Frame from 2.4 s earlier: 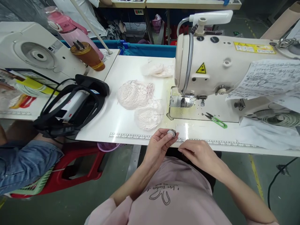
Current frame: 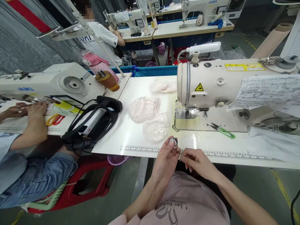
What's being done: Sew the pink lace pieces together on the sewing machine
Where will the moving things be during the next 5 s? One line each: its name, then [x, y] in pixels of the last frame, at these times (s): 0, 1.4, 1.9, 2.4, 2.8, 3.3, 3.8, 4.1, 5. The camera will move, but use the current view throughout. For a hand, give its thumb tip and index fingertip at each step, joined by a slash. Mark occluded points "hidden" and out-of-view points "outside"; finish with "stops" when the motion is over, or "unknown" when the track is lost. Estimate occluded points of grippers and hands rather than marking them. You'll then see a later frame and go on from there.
metal bobbin case with thread: [173, 142] [182, 145] [183, 149] [180, 148] [181, 150] [192, 160] [187, 153] stops
left hand: [173, 141]/[172, 138] [183, 147]/[178, 144] [185, 150]/[182, 142] [182, 149]/[179, 144] [183, 151]/[179, 149] [195, 161]/[191, 164] [191, 155]/[187, 152] [187, 152]/[181, 150] [187, 154]/[184, 150]
right hand: [180, 157]/[183, 164] [185, 149]/[184, 148] [192, 146]/[189, 137] [194, 149]/[194, 153] [200, 142]/[199, 147] [185, 145]/[185, 150] [197, 143]/[198, 147] [197, 146]/[197, 151] [194, 149]/[195, 155]

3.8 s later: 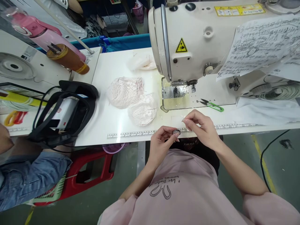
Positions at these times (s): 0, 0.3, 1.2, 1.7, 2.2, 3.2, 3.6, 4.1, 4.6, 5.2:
metal bobbin case with thread: [176, 133] [173, 130] [175, 131] [174, 130] [177, 133] [183, 127] [181, 127] [183, 131] [201, 155] [169, 130]
left hand: [179, 134]/[176, 131] [175, 131]/[170, 130] [176, 133]/[173, 130] [175, 132]/[172, 129] [179, 135]/[176, 132] [182, 130]/[187, 122] [178, 131]/[183, 123] [183, 134]/[182, 128] [199, 158]/[207, 155] [173, 132]/[168, 126]
right hand: [185, 121]/[186, 125] [185, 124]/[185, 128] [182, 127]/[184, 133] [182, 131]/[187, 138] [189, 122]/[193, 129] [189, 125]/[191, 134] [182, 131]/[183, 140] [189, 126]/[189, 133] [195, 129]/[196, 135] [202, 147]/[202, 151]

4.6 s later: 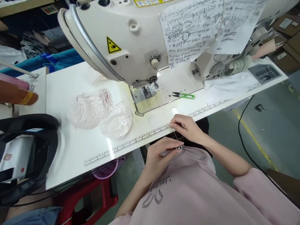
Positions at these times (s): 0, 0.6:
metal bobbin case with thread: [180, 147] [141, 135]
left hand: [180, 151]/[184, 146] [144, 135]/[140, 130]
right hand: [170, 124]/[173, 130] [187, 138]/[188, 142]

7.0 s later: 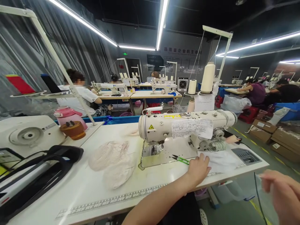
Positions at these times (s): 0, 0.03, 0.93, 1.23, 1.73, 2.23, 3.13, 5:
left hand: [211, 168]/[208, 159] [212, 168]/[208, 159] [209, 171]/[210, 167] stops
right hand: [269, 184]/[263, 183] [269, 184]/[263, 183] [217, 169]/[216, 165] [215, 169]/[215, 166] [215, 168]/[215, 165] [215, 168]/[216, 165] [227, 158]/[229, 153] [159, 147]/[160, 149]

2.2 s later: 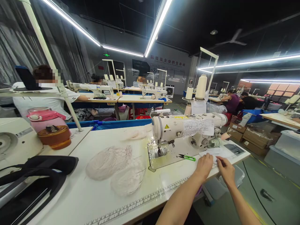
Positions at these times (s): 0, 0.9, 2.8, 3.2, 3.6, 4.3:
white cloth: [216, 154] [224, 155] [221, 155] stops
right hand: [218, 160]/[216, 158] [226, 150]/[225, 147] [165, 148]/[165, 151] stops

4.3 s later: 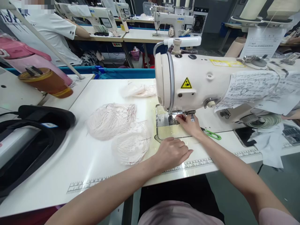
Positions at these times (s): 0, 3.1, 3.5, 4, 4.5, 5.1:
pale pink lace piece: [131, 144] [131, 144] [150, 146] [158, 140] stops
left hand: [192, 150]/[182, 154] [149, 116]/[150, 115] [163, 157]/[165, 140] [175, 143]/[177, 129] [176, 138]/[175, 125] [177, 138]/[176, 124]

